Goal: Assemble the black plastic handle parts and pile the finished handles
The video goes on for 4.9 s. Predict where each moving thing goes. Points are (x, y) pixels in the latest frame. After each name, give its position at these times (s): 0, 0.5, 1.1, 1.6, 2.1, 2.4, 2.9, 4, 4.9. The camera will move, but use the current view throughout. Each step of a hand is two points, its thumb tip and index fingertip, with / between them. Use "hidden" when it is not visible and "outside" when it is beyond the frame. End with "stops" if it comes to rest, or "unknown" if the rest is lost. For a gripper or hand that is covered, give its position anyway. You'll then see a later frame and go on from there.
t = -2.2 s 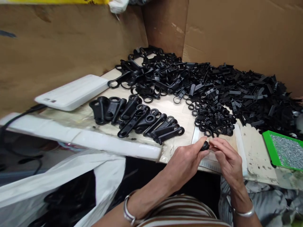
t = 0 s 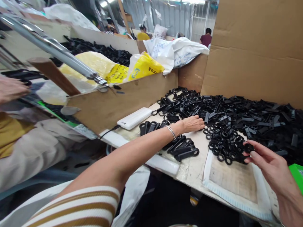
black plastic handle with eyelet: hidden (212, 113) (218, 159) (219, 170) (217, 164) (202, 152) hidden (162, 141) (162, 141)
small black plastic ring: (248, 148) (248, 150) (223, 148) (222, 153) (218, 161) (201, 149) hidden (171, 137) (171, 137)
black plastic handle with eyelet: hidden hidden hidden hidden hidden hidden (205, 118) (213, 154) (212, 154)
left hand: (203, 132)/(203, 129) (210, 117)/(211, 119) (226, 151)/(229, 146) (225, 158)/(231, 158) (217, 168)/(222, 155) (197, 152)/(205, 146) (169, 141)/(174, 134) (219, 152)/(218, 147) (219, 157)/(222, 144)
right hand: (251, 153)/(248, 143) (246, 154)/(247, 144) (226, 152)/(223, 146) (227, 159)/(223, 150) (219, 163)/(215, 162) (206, 152)/(200, 154) (206, 118)/(205, 117) (232, 141)/(227, 134) (218, 151)/(213, 142)

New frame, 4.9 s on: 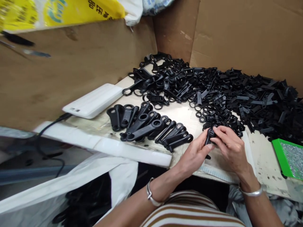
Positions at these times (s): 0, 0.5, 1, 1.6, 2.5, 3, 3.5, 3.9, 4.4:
black plastic handle with eyelet: (208, 141) (223, 144) hidden hidden hidden hidden hidden hidden hidden
black plastic handle with eyelet: hidden hidden hidden hidden hidden (239, 120) (245, 138) (241, 140) (235, 141)
small black plastic ring: hidden hidden hidden hidden (241, 121) (254, 126) (246, 131) (242, 137) (235, 138)
left hand: (218, 145)/(220, 129) (223, 155)/(225, 142) (177, 139)/(186, 124) (176, 106)/(181, 111) (226, 106)/(223, 101) (233, 123)/(238, 117) (244, 148)/(250, 131) (230, 149)/(238, 133) (229, 150)/(237, 137)

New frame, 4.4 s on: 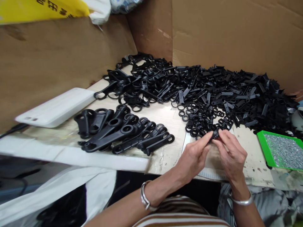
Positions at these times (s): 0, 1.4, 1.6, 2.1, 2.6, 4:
black plastic handle with eyelet: (213, 137) (119, 127) stops
small black plastic ring: (215, 134) (132, 130) stops
black plastic handle with eyelet: hidden (206, 93) (207, 103) (190, 138) (188, 140) (193, 141)
small black plastic ring: hidden hidden hidden hidden (208, 113) (197, 132)
left hand: (209, 146)/(217, 133) (158, 137)/(164, 128) (193, 131)/(197, 126) (198, 131)/(198, 125) (197, 136)/(197, 129) (201, 144)/(206, 129)
right hand: (216, 141)/(216, 130) (212, 94)/(210, 92) (217, 111)/(214, 107) (212, 115)/(208, 110) (210, 113)/(207, 113) (201, 137)/(194, 129)

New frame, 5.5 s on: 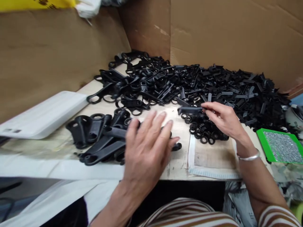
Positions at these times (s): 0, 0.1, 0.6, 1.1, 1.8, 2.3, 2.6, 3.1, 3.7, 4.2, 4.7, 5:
black plastic handle with eyelet: (190, 110) (205, 129) (210, 148) (207, 152) (206, 151) (206, 150) (206, 156) hidden hidden hidden hidden hidden
small black plastic ring: hidden hidden (228, 130) (229, 148) (215, 146) (210, 145) (209, 154) hidden hidden hidden hidden hidden
black plastic handle with eyelet: hidden hidden hidden hidden hidden hidden hidden hidden (181, 97) (191, 104) (204, 144) (202, 151)
left hand: (175, 138)/(178, 123) (199, 144)/(204, 127) (217, 151)/(214, 143) (215, 156)/(214, 143) (215, 156)/(216, 141) (211, 156)/(216, 143) (209, 159)/(215, 147) (159, 144)/(162, 133) (160, 128)/(161, 121) (176, 128)/(174, 112) (206, 147)/(208, 142) (208, 151)/(205, 141)
right hand: (205, 111)/(197, 107) (213, 129)/(204, 127) (230, 134)/(225, 130) (231, 148)/(228, 146) (218, 150)/(216, 143) (212, 149)/(209, 143) (211, 157)/(203, 149) (192, 111)/(189, 110) (185, 98)/(188, 98) (201, 106)/(196, 107) (217, 139)/(212, 135) (221, 136)/(216, 131)

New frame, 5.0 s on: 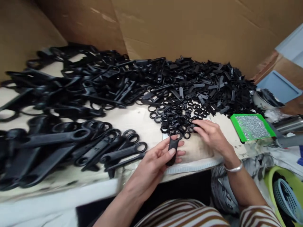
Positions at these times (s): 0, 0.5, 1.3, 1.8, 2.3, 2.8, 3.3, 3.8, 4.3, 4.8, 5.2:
black plastic handle with eyelet: (173, 149) (174, 151) (175, 149) (174, 149) (84, 148) (89, 155) (94, 162) stops
small black plastic ring: (192, 129) (198, 142) (179, 140) (177, 145) hidden hidden hidden hidden hidden hidden hidden
black plastic handle with eyelet: hidden hidden hidden hidden hidden (152, 98) (163, 141) (175, 153) (180, 153) (183, 151) (182, 151)
small black plastic ring: hidden hidden hidden hidden hidden hidden hidden hidden (201, 127) (207, 132) (204, 140)
left hand: (178, 148)/(178, 138) (182, 151)/(181, 137) (181, 155)/(183, 134) (171, 155)/(179, 139) (110, 154)/(119, 139) (102, 141)/(102, 128) (181, 148)/(183, 124) (184, 161)/(186, 143) (186, 158)/(187, 142) (187, 153)/(186, 140) (187, 155)/(185, 139)
right hand: (195, 129)/(189, 125) (199, 145)/(193, 144) (182, 144)/(176, 137) (177, 145)/(172, 138) (158, 99)/(153, 102) (153, 97)/(150, 97) unknown

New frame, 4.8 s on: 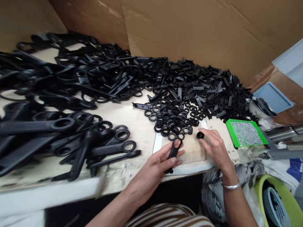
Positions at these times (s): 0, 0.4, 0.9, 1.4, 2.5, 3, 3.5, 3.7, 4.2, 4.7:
black plastic handle with eyelet: (173, 153) (172, 153) (171, 153) (171, 154) hidden (100, 159) stops
small black plastic ring: (200, 135) (196, 144) (179, 146) (176, 148) hidden hidden hidden hidden hidden hidden
black plastic handle with eyelet: hidden hidden hidden hidden hidden (171, 93) (160, 156) (167, 156) (165, 157) (165, 157)
small black plastic ring: hidden hidden hidden hidden hidden hidden hidden (196, 130) (201, 141) (177, 146)
left hand: (177, 156)/(178, 142) (176, 158)/(177, 141) (179, 161)/(182, 139) (176, 160)/(182, 142) (130, 141)/(137, 137) (146, 142)/(156, 137) (169, 146)/(172, 142) (177, 152)/(179, 146) (173, 155)/(175, 145) (175, 157)/(179, 143)
right hand: (202, 139)/(196, 130) (197, 147)/(194, 146) (180, 151)/(178, 143) (178, 152)/(173, 144) (161, 99)/(156, 98) (172, 92)/(174, 88) (199, 142)/(192, 137) (196, 132)/(196, 127) (201, 139)/(200, 139) (181, 151)/(178, 143)

